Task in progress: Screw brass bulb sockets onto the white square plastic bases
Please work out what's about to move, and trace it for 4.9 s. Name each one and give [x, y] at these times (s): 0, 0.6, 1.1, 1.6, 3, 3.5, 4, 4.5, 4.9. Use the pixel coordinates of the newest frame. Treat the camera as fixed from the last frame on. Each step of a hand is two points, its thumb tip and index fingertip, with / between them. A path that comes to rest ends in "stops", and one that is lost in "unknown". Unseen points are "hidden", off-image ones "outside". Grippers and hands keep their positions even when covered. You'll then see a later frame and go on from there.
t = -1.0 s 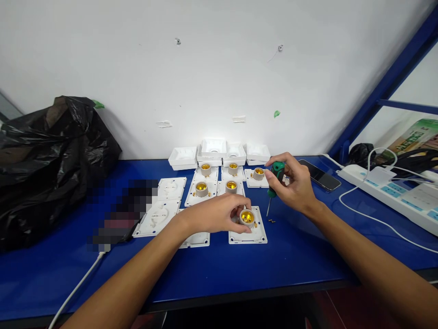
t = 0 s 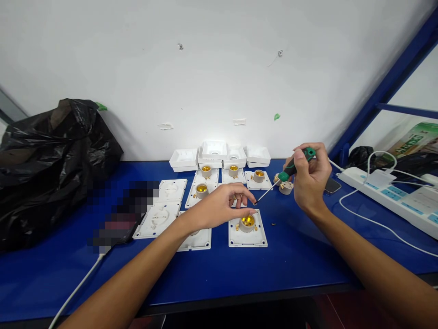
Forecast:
green and black screwdriver: [287, 172] [287, 172] [286, 173] [285, 176] [285, 177] [281, 174] [283, 169] [269, 181] [264, 185]
small dark screw: [257, 202] [253, 203] [253, 204] [251, 207] [249, 205] [248, 205] [253, 204] [247, 217] hidden
left hand: [261, 213]/[257, 207] [256, 211]/[250, 211] [257, 213]/[248, 213] [254, 213]/[246, 213] [254, 213]/[245, 212] [256, 210]/[245, 210] [258, 243]/[252, 210] [252, 240]/[243, 221] [252, 240]/[243, 221]
right hand: [296, 150]/[298, 155] [293, 152]/[297, 156] [289, 155]/[294, 157] [287, 160]/[292, 158] [284, 166]/[291, 160] [276, 172]/[291, 148] [281, 163]/[294, 139] [262, 181]/[272, 155] [257, 188]/[264, 161]

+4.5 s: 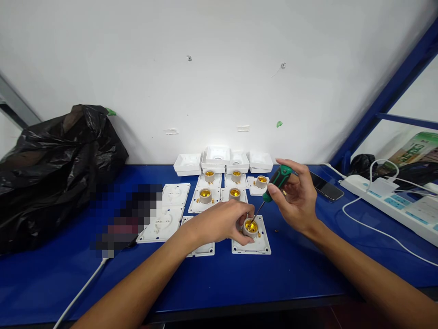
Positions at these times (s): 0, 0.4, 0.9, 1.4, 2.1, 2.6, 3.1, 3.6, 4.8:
green and black screwdriver: [273, 187] [269, 191] [264, 195] [263, 194] [261, 194] [261, 195] [259, 196] [262, 195] [263, 192]
right hand: [267, 188]/[276, 162] [261, 194]/[269, 168] [258, 200]/[264, 171] [258, 201]/[263, 173] [258, 202]/[259, 171] [257, 202]/[257, 171] [256, 205]/[256, 173] [254, 202]/[258, 172] [253, 202]/[262, 172]

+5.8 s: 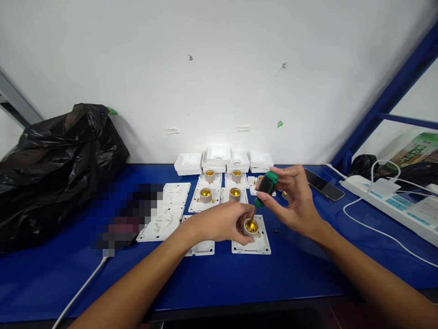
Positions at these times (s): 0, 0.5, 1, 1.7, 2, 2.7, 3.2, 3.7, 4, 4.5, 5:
right hand: [258, 197]/[270, 176] [257, 199]/[262, 171] [256, 198]/[261, 172] [258, 198]/[267, 173] [257, 197]/[264, 173] [261, 197]/[260, 172] [260, 196]/[260, 174] [258, 197]/[260, 174] [262, 194]/[261, 172] [261, 194]/[262, 171] [265, 194]/[272, 175]

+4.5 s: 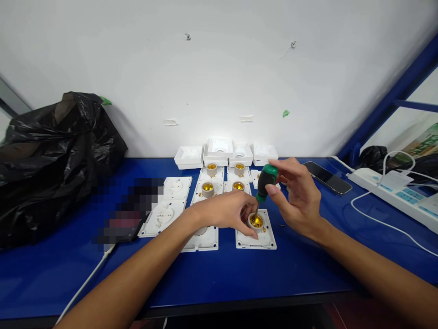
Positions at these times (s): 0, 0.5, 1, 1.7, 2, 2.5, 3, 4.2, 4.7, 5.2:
right hand: [267, 188]/[270, 163] [272, 188]/[281, 167] [313, 180]/[284, 169] [266, 191]/[272, 166] [260, 194]/[275, 166] [262, 194]/[274, 167] [261, 194]/[273, 168] [261, 195]/[275, 167] [258, 196]/[272, 167] [259, 195]/[278, 170]

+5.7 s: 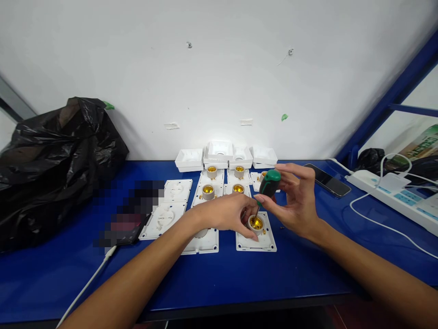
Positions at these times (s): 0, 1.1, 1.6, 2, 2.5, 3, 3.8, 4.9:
right hand: [257, 201]/[274, 171] [262, 197]/[270, 169] [262, 195]/[269, 168] [260, 196]/[276, 173] [264, 193]/[264, 170] [267, 191]/[270, 171] [265, 195]/[269, 171] [261, 196]/[272, 173]

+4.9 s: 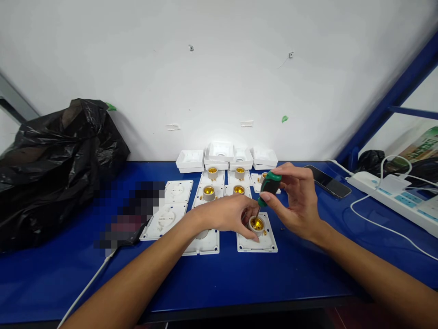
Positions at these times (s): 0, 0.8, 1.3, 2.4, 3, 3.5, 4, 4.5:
right hand: [262, 198]/[273, 174] [264, 197]/[270, 173] [265, 196]/[270, 172] [265, 195]/[271, 172] [264, 195]/[268, 173] stops

